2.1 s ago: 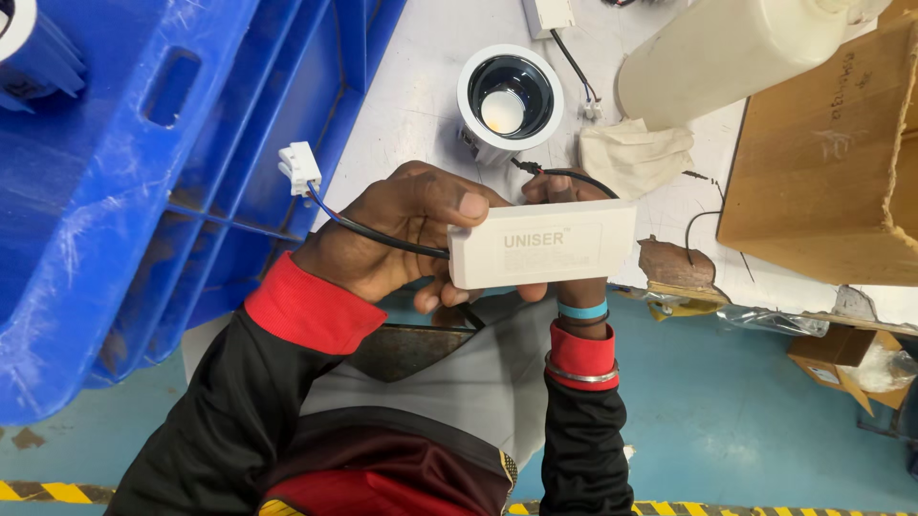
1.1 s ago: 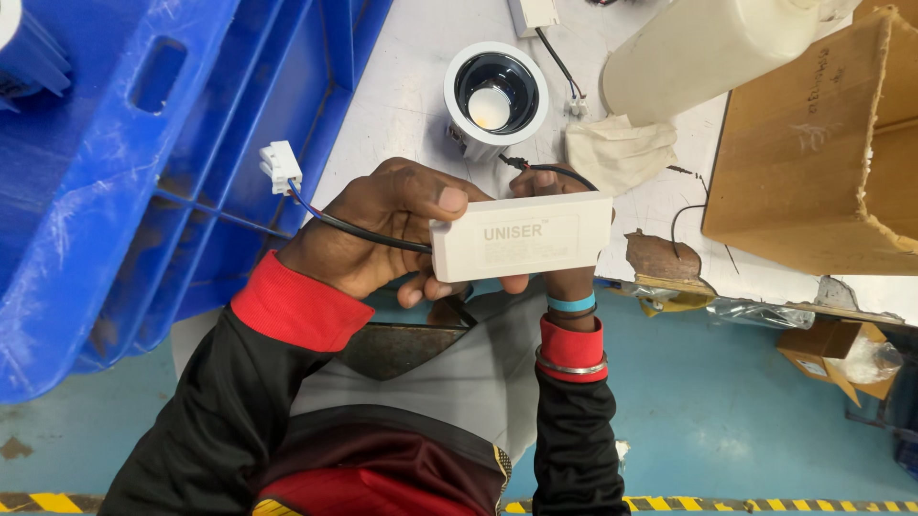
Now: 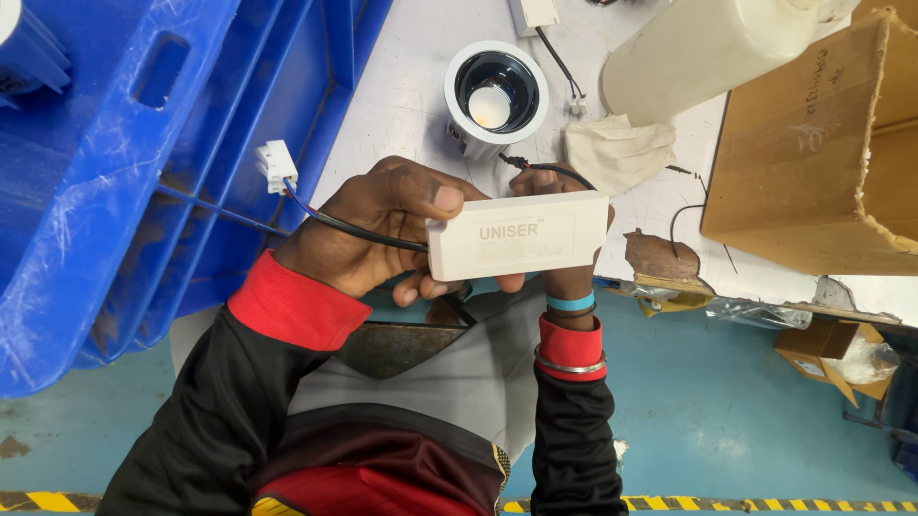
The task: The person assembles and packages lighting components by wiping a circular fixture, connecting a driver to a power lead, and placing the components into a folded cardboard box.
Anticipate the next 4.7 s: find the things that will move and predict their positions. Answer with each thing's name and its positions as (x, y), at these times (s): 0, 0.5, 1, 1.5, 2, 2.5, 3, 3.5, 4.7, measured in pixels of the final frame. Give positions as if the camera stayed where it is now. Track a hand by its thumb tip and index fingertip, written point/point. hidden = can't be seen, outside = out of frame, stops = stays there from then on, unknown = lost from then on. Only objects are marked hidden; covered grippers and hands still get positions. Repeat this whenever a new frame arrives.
white UNISER LED driver: (516, 235) (519, 238) (517, 242) (513, 246) (549, 273) (568, 288) (575, 291) (586, 287) (572, 285)
left hand: (443, 193)/(503, 231) (449, 191)/(507, 236) (448, 199)/(505, 238) (441, 201)/(505, 238) (511, 196)/(540, 252) (533, 201)/(551, 256) (544, 206)/(560, 259) (561, 217)/(588, 251) (538, 212)/(569, 248)
right hand: (541, 170)/(517, 193) (543, 174)/(518, 194) (542, 177)/(523, 195) (539, 183)/(518, 201) (616, 326)/(718, 197) (624, 311)/(724, 225) (646, 317)/(724, 225) (714, 282)/(715, 220) (687, 274)/(679, 216)

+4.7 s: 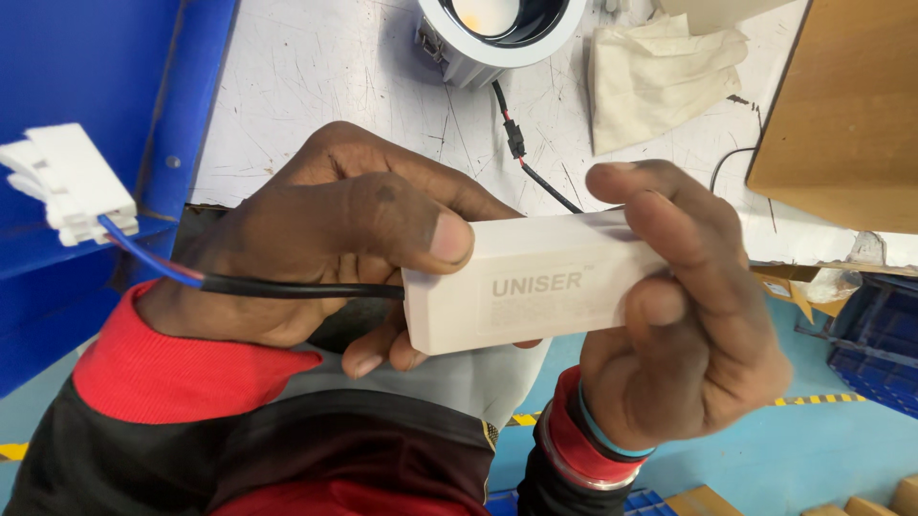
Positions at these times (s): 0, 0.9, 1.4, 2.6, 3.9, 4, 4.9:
white UNISER LED driver: (536, 281) (489, 71) outside outside stops
round white downlight fixture: (496, 23) (496, 23) outside outside stops
left hand: (455, 242)/(517, 258) (473, 129)/(469, 51) outside outside outside outside unknown
right hand: (660, 287)/(646, 209) (546, 146)/(555, 127) (526, 133)/(535, 116) (558, 106)/(590, 67) (538, 131)/(553, 101) (545, 129)/(561, 96) (540, 138)/(553, 102)

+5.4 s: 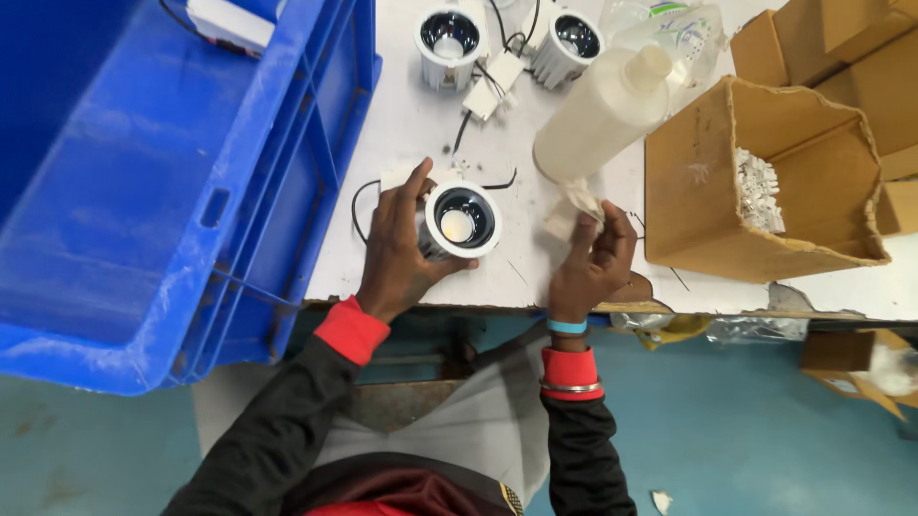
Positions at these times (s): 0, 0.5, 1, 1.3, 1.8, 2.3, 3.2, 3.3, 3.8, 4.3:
round white downlight fixture: (459, 222) (469, 225) (478, 237) (474, 237) (482, 232) (477, 218) (484, 218) (483, 226) (430, 186) (421, 179)
off-white wiping cloth: (577, 209) (455, 247) (453, 229) (521, 264) (495, 220) (449, 229) (463, 241) (494, 231) (484, 220) (553, 218)
left hand: (481, 269)/(425, 164) (473, 252)/(456, 186) (464, 237)/(461, 194) (493, 262)/(463, 200) (485, 238)/(470, 185) (476, 225)/(464, 180) (490, 240)/(471, 181) (499, 255)/(477, 183) (452, 218)/(414, 150) (454, 217)/(407, 145)
right hand: (590, 217)/(607, 203) (450, 256)/(453, 234) (443, 262)/(434, 207) (510, 271)/(514, 268) (485, 254)/(502, 205) (438, 252)/(449, 219) (461, 255)/(470, 224) (486, 246)/(488, 228) (500, 225)/(501, 202) (658, 212)/(667, 205)

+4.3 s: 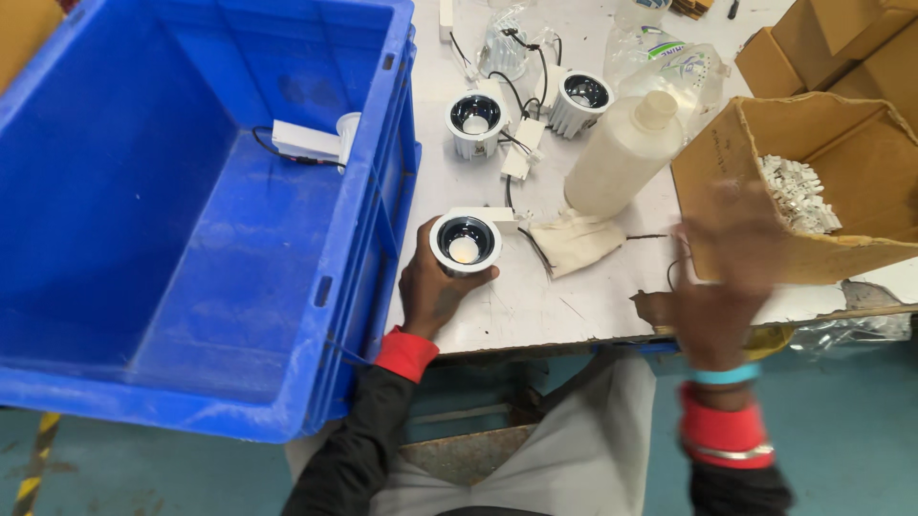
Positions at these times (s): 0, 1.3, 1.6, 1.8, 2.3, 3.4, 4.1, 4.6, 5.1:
round white downlight fixture: (465, 244) (465, 280) (424, 276) stops
white LED driver with black cable: (485, 219) (521, 257) (476, 264) stops
small white wire connector: hidden hidden hidden (830, 163) (590, 257) (536, 280) stops
left hand: (498, 271)/(449, 219) (499, 314)/(448, 248) (488, 315)/(495, 274) (526, 288)/(523, 256) (531, 292)/(530, 287) (517, 285)/(517, 282) (508, 296)/(506, 293) (514, 298)/(510, 294) (516, 301)/(511, 297)
right hand: (680, 234)/(685, 227) (806, 184)/(803, 180) (820, 180)/(815, 165) (832, 172)/(833, 155) (592, 263)/(594, 238) (530, 291)/(530, 271) (533, 295)/(525, 282) (527, 295)/(520, 289) (527, 295)/(520, 289)

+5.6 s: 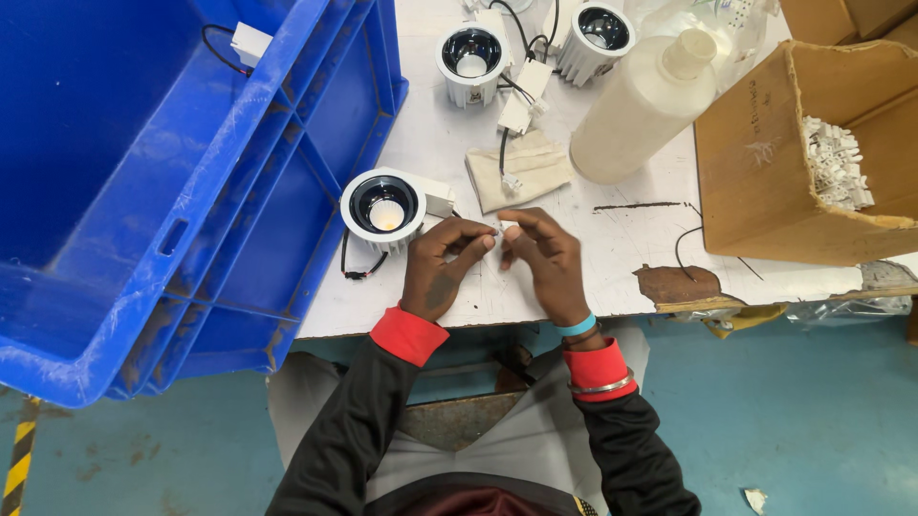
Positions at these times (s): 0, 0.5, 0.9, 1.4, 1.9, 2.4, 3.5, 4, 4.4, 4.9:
round white downlight fixture: (384, 208) (384, 208) (384, 208) (384, 208) (384, 208) (435, 214) (470, 195) stops
off-white wiping cloth: (519, 171) (519, 171) (519, 171) (519, 171) (519, 171) (467, 176) (622, 209) stops
small white wire connector: (508, 226) (505, 238) (508, 237) (507, 240) (524, 147) stops
clear plastic bag: hidden hidden hidden hidden hidden hidden hidden (679, 7) (541, 225) (410, 257)
clear plastic bag: hidden hidden hidden hidden hidden hidden hidden hidden (658, 123) (668, 95)
left hand: (490, 242)/(488, 235) (488, 245)/(485, 241) (491, 247)/(488, 243) (492, 249)/(491, 244) (425, 258)/(393, 232) (456, 239)/(389, 181) (486, 240)/(438, 156) (482, 241)/(442, 156) (461, 264)/(439, 179) (364, 255)/(356, 237)
right hand: (509, 235)/(500, 221) (504, 240)/(498, 228) (507, 238)/(501, 232) (503, 243)/(498, 234) (548, 189)/(556, 165) (497, 208)/(501, 170) (669, 45)/(671, 33) (694, 16)/(700, 11) (648, 187)/(626, 175) (684, 139)/(730, 82)

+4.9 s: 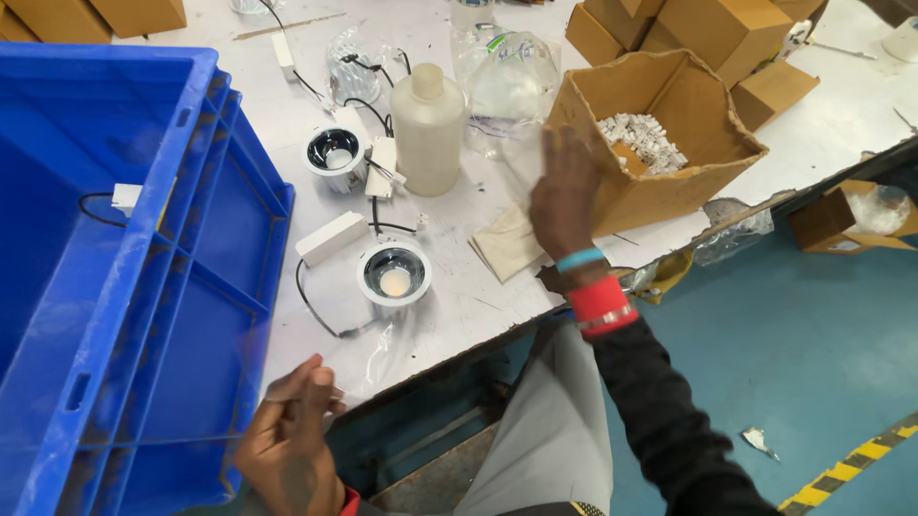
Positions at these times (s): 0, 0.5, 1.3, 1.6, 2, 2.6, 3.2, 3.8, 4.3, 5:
clear plastic bag: (366, 358) (414, 353) (407, 377) (384, 375) (404, 370) (391, 373) (409, 394) (436, 411) (437, 388) (396, 286)
left hand: (323, 373)/(311, 360) (364, 416)/(391, 383) (397, 428)/(398, 431) (401, 420)/(397, 423) (416, 422)/(411, 411) (405, 416)/(402, 410) (371, 415)/(346, 438) (365, 461)/(334, 373) (365, 376)/(382, 379) (359, 273)/(354, 274)
right hand: (548, 184)/(558, 138) (414, 425)/(406, 397) (410, 470)/(406, 422) (419, 440)/(411, 422) (425, 432)/(428, 421) (421, 427)/(435, 414) (461, 352)/(465, 349) (462, 416)/(468, 400) (449, 372)/(443, 376) (426, 266)/(423, 273)

